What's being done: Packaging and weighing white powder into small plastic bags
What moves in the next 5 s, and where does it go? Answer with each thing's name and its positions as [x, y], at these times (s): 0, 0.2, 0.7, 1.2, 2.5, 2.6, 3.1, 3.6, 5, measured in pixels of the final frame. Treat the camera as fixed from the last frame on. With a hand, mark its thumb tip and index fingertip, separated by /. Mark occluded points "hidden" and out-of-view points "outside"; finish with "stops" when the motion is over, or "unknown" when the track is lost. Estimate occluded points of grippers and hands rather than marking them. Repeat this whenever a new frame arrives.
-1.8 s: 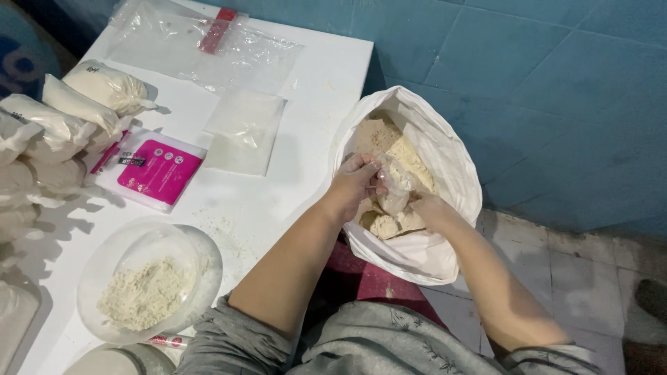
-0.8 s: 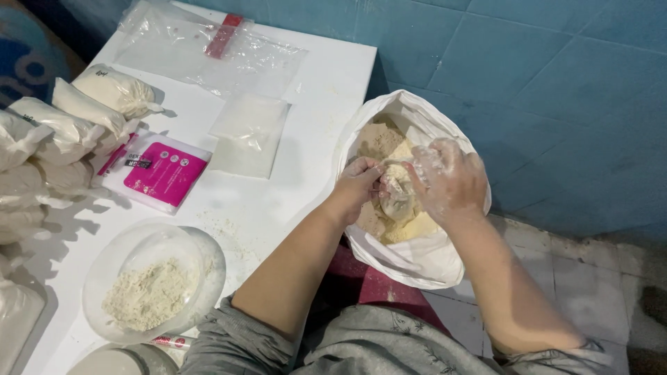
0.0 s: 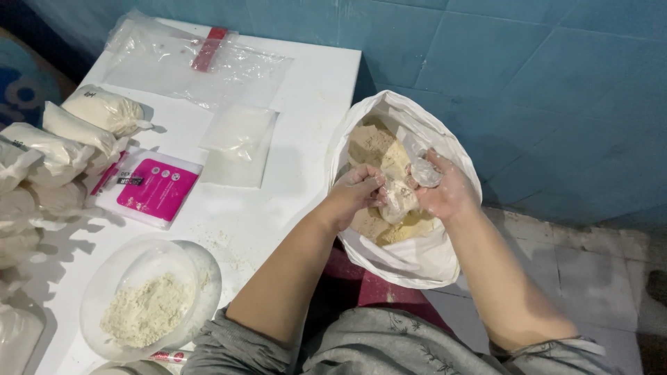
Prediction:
small clear plastic bag of powder: [397, 200] [403, 197] [404, 213] [398, 203] [398, 205] [397, 205] [394, 206] [395, 209] [404, 213]
clear plastic scoop: [419, 164] [438, 153] [407, 150] [404, 165] [407, 161] [415, 148] [397, 158] stops
left hand: [381, 179]/[381, 180] [382, 176]/[380, 177] [390, 195]/[390, 196] [377, 175]/[376, 177] [377, 178]/[377, 180] [376, 177]/[377, 180] [378, 179]/[378, 183] [377, 182]/[378, 185] [399, 194]/[400, 188]
right hand: [424, 152]/[421, 155] [447, 136]/[439, 145] [393, 161]/[408, 150] [422, 145]/[428, 151] [395, 168]/[397, 150] [412, 148]/[415, 132] [393, 173]/[401, 167] [396, 176]/[400, 178] [405, 211]/[421, 187]

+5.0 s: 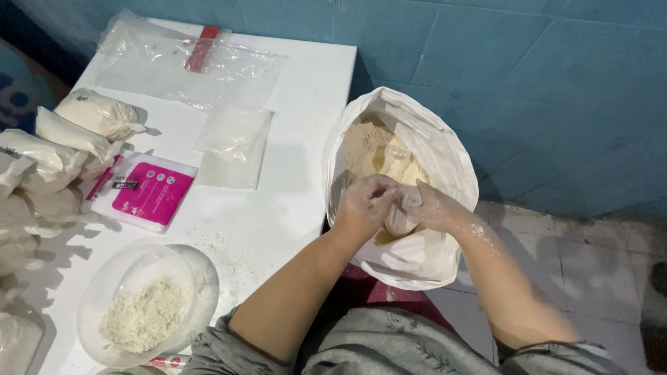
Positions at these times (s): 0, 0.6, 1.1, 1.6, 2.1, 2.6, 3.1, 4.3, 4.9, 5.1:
small clear plastic bag of powder: [402, 211] [394, 192] [434, 164] [413, 200] [420, 189] [430, 197] [435, 184] [356, 249] outside outside
large white sack of powder: [401, 189] [401, 189] [401, 189] [401, 189] [401, 189] [400, 187] [402, 164] [396, 192] stops
left hand: [397, 193]/[398, 187] [412, 220]/[393, 166] [392, 200]/[394, 186] [380, 178]/[392, 194] [377, 188]/[397, 162] [377, 298]/[384, 257] [387, 235]/[400, 217] [377, 299]/[336, 187] outside outside
right hand: [404, 210]/[420, 185] [408, 177]/[419, 144] [504, 113]/[495, 109] [464, 140]/[446, 144] [474, 109]/[420, 152] [508, 86]/[450, 136] [501, 94]/[449, 140] [412, 212]/[367, 259] unknown

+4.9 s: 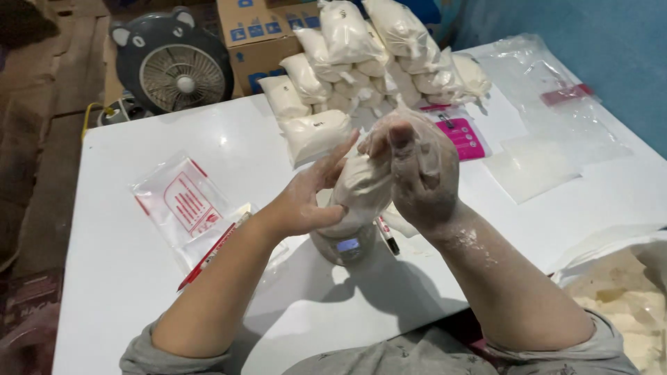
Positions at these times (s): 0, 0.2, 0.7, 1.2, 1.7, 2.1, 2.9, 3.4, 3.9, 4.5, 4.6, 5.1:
small clear plastic bag of powder: [364, 187] [337, 180] [343, 161] [342, 159] [350, 161] stops
clear plastic scoop: hidden hidden hidden hidden hidden hidden [651, 294] [630, 303] [650, 294] outside outside [496, 114]
left hand: [346, 211]/[354, 133] [322, 193]/[323, 137] [341, 198]/[330, 152] [338, 195]/[316, 123] [320, 200]/[300, 125] [445, 273]/[456, 200] outside outside [644, 289]/[647, 292] outside [665, 326]/outside [389, 250]/[393, 200]
right hand: [400, 126]/[374, 157] [351, 117]/[343, 144] [338, 198]/[347, 160] [339, 178]/[344, 142] [376, 175]/[364, 132] [419, 219]/[439, 161] [611, 304]/[629, 288] [566, 323]/[586, 300] [589, 309]/[595, 305] outside outside [559, 77]/[545, 73]

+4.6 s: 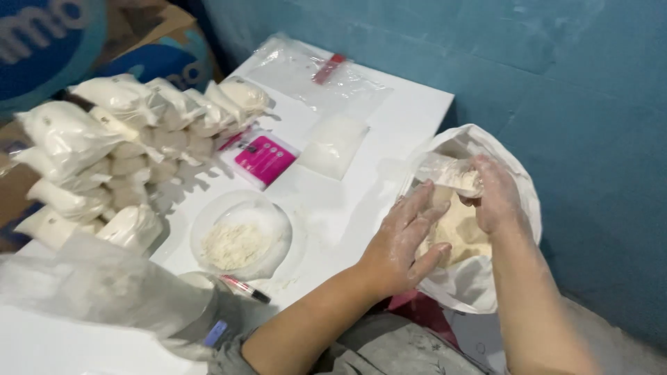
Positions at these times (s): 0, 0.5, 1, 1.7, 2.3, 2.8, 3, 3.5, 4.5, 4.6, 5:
clear plastic scoop: [448, 173] [148, 214] [23, 257] [92, 237] [114, 178] [191, 218] [187, 205] [19, 187] [86, 222] [91, 207] [126, 166]
left hand: [449, 249]/[447, 206] outside [141, 362]/[25, 343] [119, 369]/[5, 343] outside outside [12, 374]/outside [96, 337]/[10, 296] [91, 342]/outside [87, 343]/outside [77, 347]/outside
right hand: [476, 159]/[469, 163] [142, 176]/[167, 153] outside/[53, 240] [32, 223]/[67, 225] [59, 130]/[104, 127] [170, 199]/[183, 185] [176, 214]/[183, 190] outside [41, 187]/[63, 195] [45, 167]/[75, 178] [94, 124]/[122, 131]

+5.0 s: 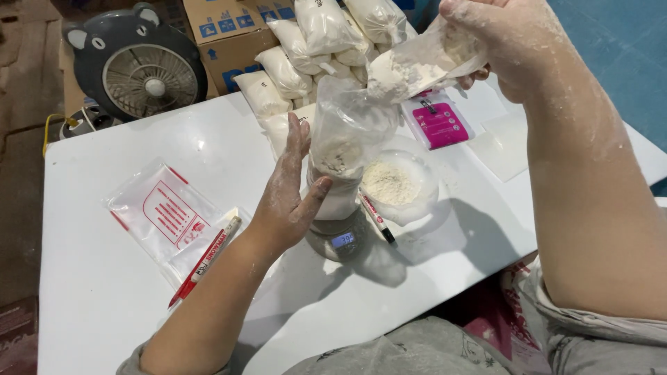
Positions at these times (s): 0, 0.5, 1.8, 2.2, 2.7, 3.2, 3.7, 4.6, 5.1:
small clear plastic bag of powder: [342, 154] [342, 154] [343, 153] [342, 153] [339, 156] [338, 155] [340, 155] [349, 171] [441, 190]
clear plastic scoop: [425, 60] [405, 141] [419, 164] [409, 164] [426, 49] [430, 51] [411, 168] hidden hidden
left hand: [328, 177]/[287, 118] [327, 183]/[303, 126] [327, 185]/[303, 125] [327, 186]/[305, 126] [321, 188]/[297, 126] [319, 190]/[296, 126] [322, 185]/[296, 120] [331, 125]/[333, 126] [433, 137]/[431, 141]
right hand: [442, 12]/[446, 29] [411, 119]/[414, 110] [420, 142]/[423, 141] [426, 136]/[425, 141] outside/[446, 5] outside [423, 138]/[426, 140] [382, 122]/[366, 136] [485, 126]/[472, 147]

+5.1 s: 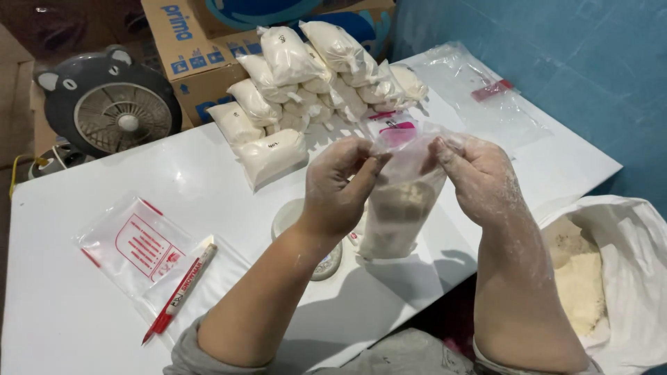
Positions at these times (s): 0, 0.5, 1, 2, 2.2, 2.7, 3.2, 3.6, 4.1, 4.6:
small clear plastic bag of powder: [400, 200] [398, 184] [394, 187] hidden hidden hidden [402, 189] [400, 191] [398, 191] hidden
left hand: [382, 151]/[381, 155] [383, 149]/[381, 154] [374, 162]/[377, 164] [421, 216]/[407, 165] [422, 217]/[406, 166] [423, 219]/[407, 167] [396, 183]/[389, 136] [386, 173]/[389, 172] [380, 162]/[384, 165] [409, 209]/[412, 194]
right hand: [431, 139]/[423, 158] [428, 146]/[418, 154] [419, 148]/[411, 153] [370, 183]/[370, 171] [372, 181]/[371, 173] [381, 171]/[374, 173] [421, 138]/[400, 145] [436, 136]/[404, 147] [428, 157]/[417, 150] [377, 195]/[365, 175]

